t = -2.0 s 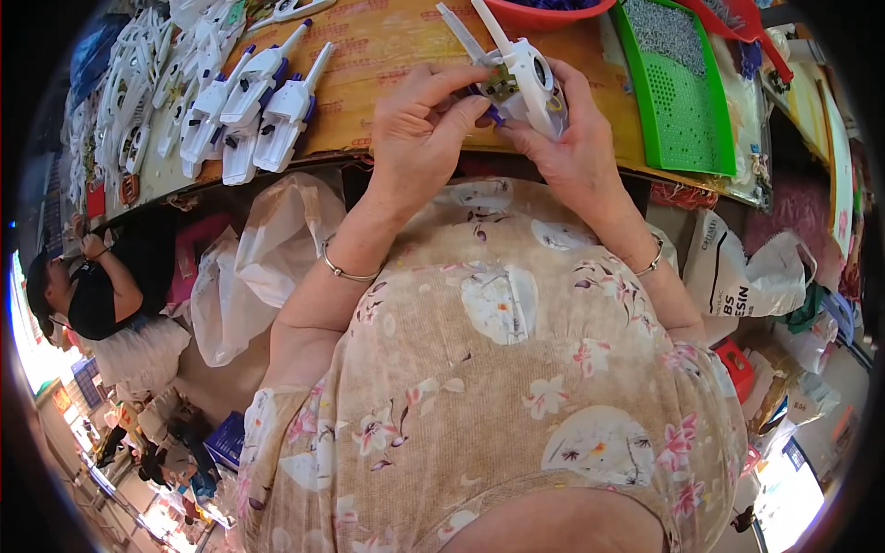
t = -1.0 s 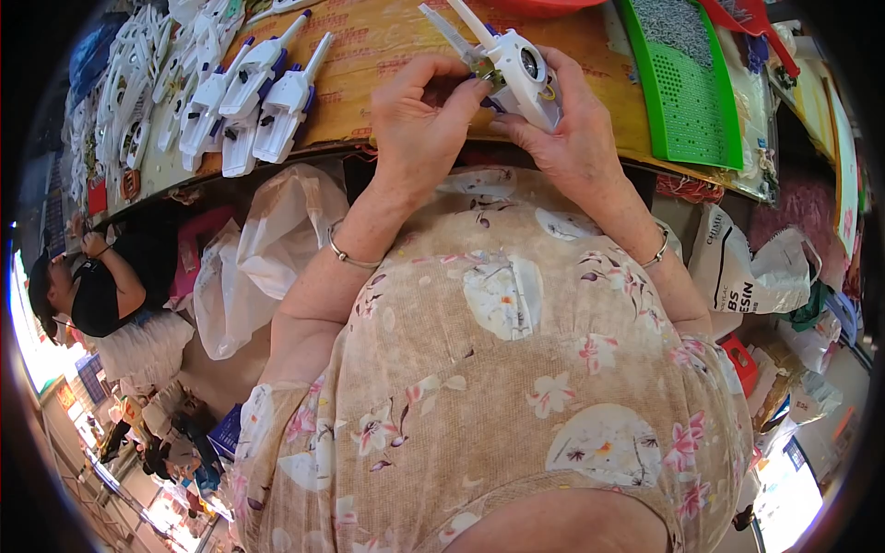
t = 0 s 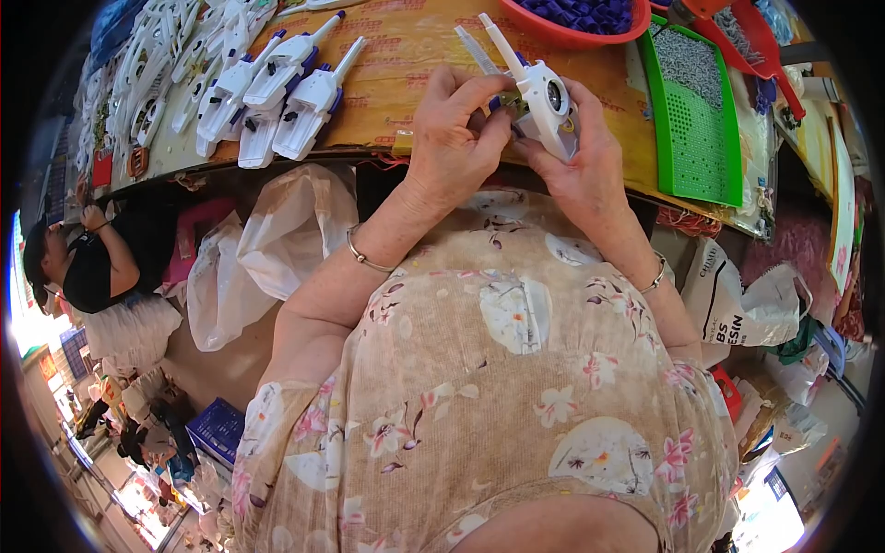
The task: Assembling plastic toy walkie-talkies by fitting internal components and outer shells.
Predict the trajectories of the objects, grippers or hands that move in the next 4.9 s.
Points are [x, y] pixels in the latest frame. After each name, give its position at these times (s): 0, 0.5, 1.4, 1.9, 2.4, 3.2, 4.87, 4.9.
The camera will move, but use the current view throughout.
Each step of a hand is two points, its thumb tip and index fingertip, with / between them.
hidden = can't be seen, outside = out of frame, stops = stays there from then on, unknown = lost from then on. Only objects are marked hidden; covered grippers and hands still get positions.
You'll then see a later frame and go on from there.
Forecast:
white toy walkie-talkie with purple knob: [543, 108] [541, 108] [536, 112] [528, 112] [531, 118] [526, 121] [505, 103] [503, 102]
left hand: [502, 112]/[508, 88] [498, 113]/[501, 92] [514, 132]/[521, 82] [510, 141]/[519, 88] [511, 146]/[519, 81] [527, 141]/[525, 84] [498, 113]/[497, 83] [494, 114]/[493, 82]
right hand: [532, 141]/[560, 81] [531, 143]/[556, 83] [526, 154]/[551, 85] [534, 157]/[551, 85] [530, 158]/[558, 87] [529, 158]/[551, 94] [550, 145]/[549, 121] [549, 144]/[551, 118]

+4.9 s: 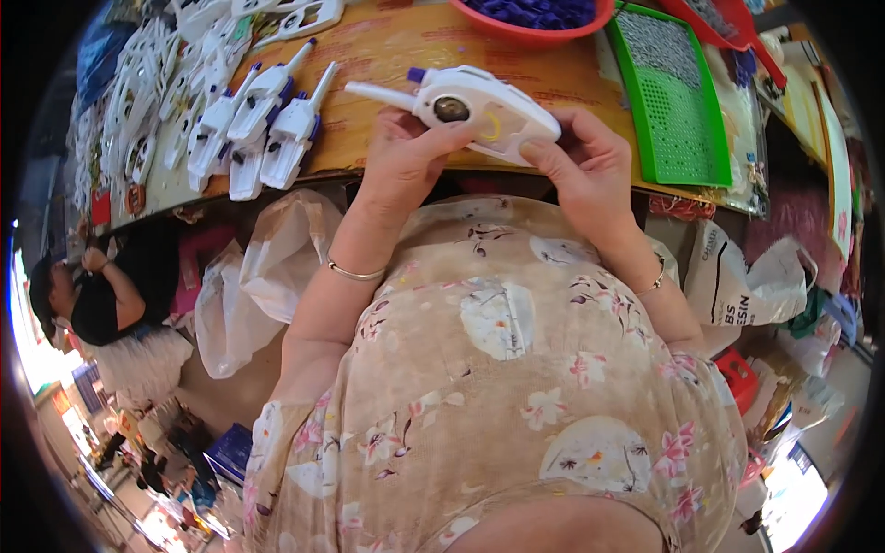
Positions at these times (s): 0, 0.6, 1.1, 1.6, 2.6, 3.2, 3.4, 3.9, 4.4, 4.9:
white toy walkie-talkie with purple knob: [477, 111] [505, 120] [538, 115] [523, 117] [500, 165] [508, 193] stops
left hand: [468, 124]/[466, 91] [508, 156]/[499, 80] [505, 164]/[500, 139] [484, 171]/[482, 134] [509, 93]/[507, 100] [518, 101]/[520, 114] [516, 108]/[516, 121] stops
right hand: [526, 147]/[527, 121] [534, 131]/[546, 70] [575, 101]/[567, 82] [557, 135]/[546, 89] [511, 167]/[514, 146] outside outside outside outside outside

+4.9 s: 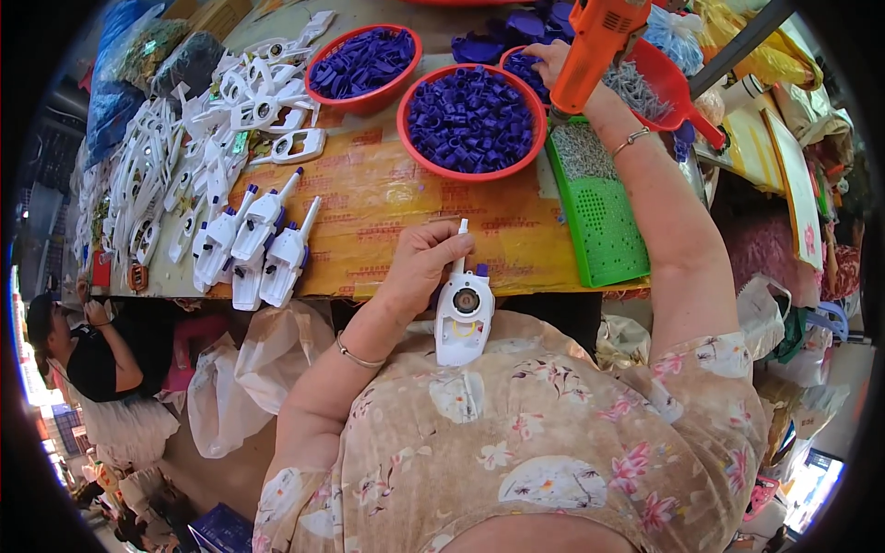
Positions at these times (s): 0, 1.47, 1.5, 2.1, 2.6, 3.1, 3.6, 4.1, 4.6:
white toy walkie-talkie with purple knob: [463, 315] [473, 332] [473, 332] [467, 328] [465, 325] [461, 338] [471, 331] [488, 338] [453, 321]
left hand: [470, 238]/[471, 251] [497, 256]/[503, 260] [497, 258]/[502, 262] [482, 251]/[487, 258] [479, 252]/[485, 219] [474, 259]/[481, 237] [496, 266]/[497, 272] [507, 286]/[498, 293] [461, 325]/[480, 283]
right hand: [535, 60]/[530, 46] [491, 224]/[491, 234] [491, 226]/[491, 236] [485, 218]/[470, 224] [486, 200]/[478, 191] [466, 245]/[471, 253] [499, 224]/[524, 234] [503, 255]/[539, 272] [457, 153]/[489, 175]

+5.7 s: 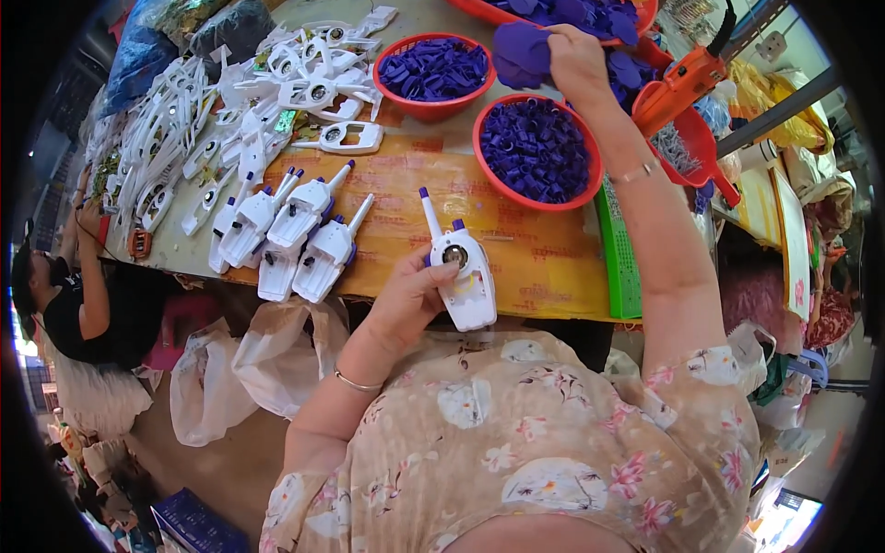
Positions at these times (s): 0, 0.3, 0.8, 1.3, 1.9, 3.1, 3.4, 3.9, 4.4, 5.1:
white toy walkie-talkie with purple knob: [463, 276] [468, 259] [395, 247] [418, 259] [460, 238] [463, 249] [475, 259] [494, 259] [507, 262] [251, 204]
small purple antenna cap: [423, 192] [422, 170] [327, 178] [355, 190] [396, 181] [398, 207] [381, 235] [449, 204] [588, 204] [296, 140]
purple faceplate: [523, 50] [524, 248] [495, 260] [494, 239] [478, 272] [472, 264] [478, 272] [494, 276] [515, 272] [267, 202]
stack of purple faceplates: [520, 64] [529, 270] [498, 272] [505, 249] stops
left hand: [457, 268]/[466, 246] [456, 250]/[475, 226] [381, 237]/[386, 218] [401, 248]/[409, 228] [440, 251]/[452, 228] [480, 272]/[456, 228] [470, 282]/[463, 244] [497, 291]/[483, 227] [494, 300]/[479, 286] [257, 232]/[246, 203]
right hand: [552, 35]/[544, 29] [507, 193]/[488, 189] [487, 243]/[474, 229] [487, 260]/[498, 223] [491, 312]/[496, 274] [493, 302]/[497, 273] [499, 291]/[505, 255] [507, 291]/[507, 246] [535, 268]/[519, 236] [507, 263]/[499, 250]

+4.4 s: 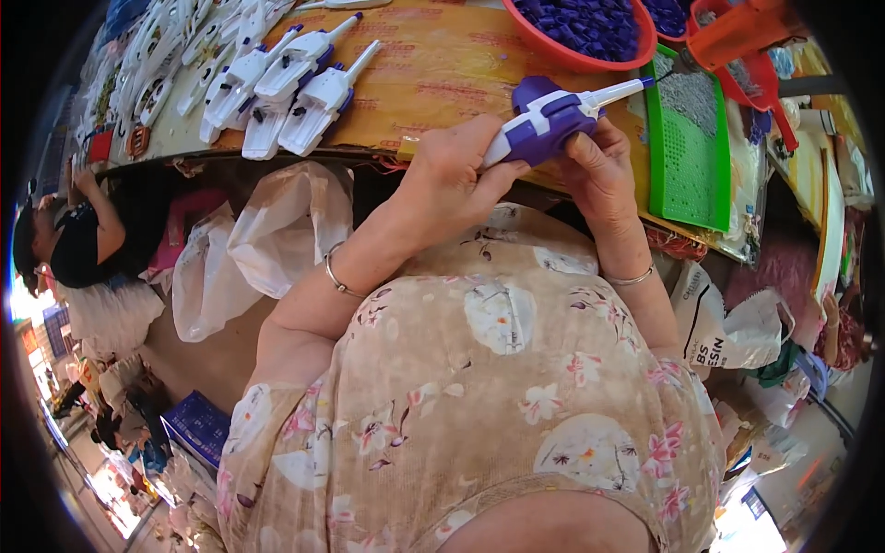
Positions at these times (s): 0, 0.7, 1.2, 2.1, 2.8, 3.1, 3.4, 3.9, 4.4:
white toy walkie-talkie with purple knob: [542, 127] [174, 89] [232, 49] [248, 56] stops
small purple antenna cap: [647, 82] outside hidden hidden hidden hidden hidden hidden hidden
purple faceplate: [550, 141] [263, 56] hidden hidden hidden hidden hidden hidden hidden
white back shell with wired circuit board: hidden hidden hidden hidden outside outside outside outside [490, 9]
white front frame with speaker: hidden hidden hidden hidden hidden [437, 0] outside [464, 84] [465, 132]
white front frame with speaker: hidden hidden hidden hidden [479, 45] [452, 54] [452, 54] [452, 54] hidden
left hand: [521, 170]/[504, 149] [251, 89]/[239, 58] [282, 70]/[278, 21] outside [465, 61]/[484, 7] outside outside outside [435, 110]/[399, 73]
right hand: [576, 141]/[559, 105] [542, 133]/[533, 119] [548, 134]/[540, 126] [563, 148]/[555, 143] [547, 148]/[540, 144] [538, 148]/[532, 144] [540, 153]/[534, 149] [543, 150]/[537, 144] [553, 74]/[560, 49]

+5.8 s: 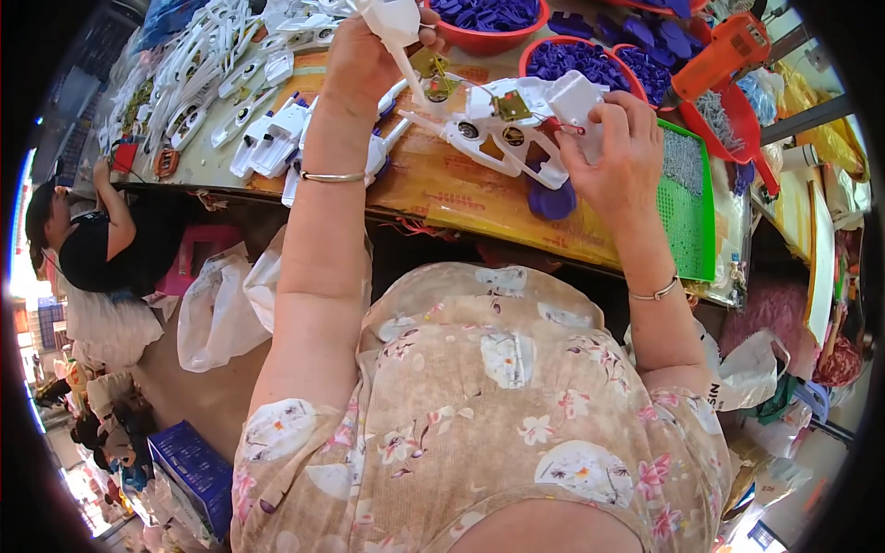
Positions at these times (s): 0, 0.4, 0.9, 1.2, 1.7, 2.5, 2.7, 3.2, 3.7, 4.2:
white back shell with wired circuit board: [578, 108] [596, 106] [621, 28] [615, 88] [586, 119] [497, 151] [496, 151] [514, 123] [535, 131] [516, 168]
white front frame with speaker: [528, 152] [541, 161] [546, 141] [546, 168] [547, 216] [492, 239] [491, 240] [513, 207] [602, 202] [578, 205]
white front frame with speaker: [477, 141] [485, 122] [475, 114] [443, 121] stops
white back shell with wires: [391, 22] [441, 15] outside [424, 21] [445, 73] stops
left hand: outside outside outside [439, 18]/[443, 8] [503, 160]/[500, 140] [478, 125]/[485, 114] [476, 124]/[486, 115] [513, 121]/[521, 103] [499, 135]/[547, 122] [482, 191]/[516, 157]
right hand: [577, 130]/[597, 113] [592, 125]/[617, 104] [599, 41]/[631, 24] [599, 101]/[632, 80] [589, 142]/[592, 111] [563, 187]/[561, 165] [548, 202]/[554, 162] [587, 167]/[588, 150] [625, 160]/[621, 141] [581, 158]/[571, 138]

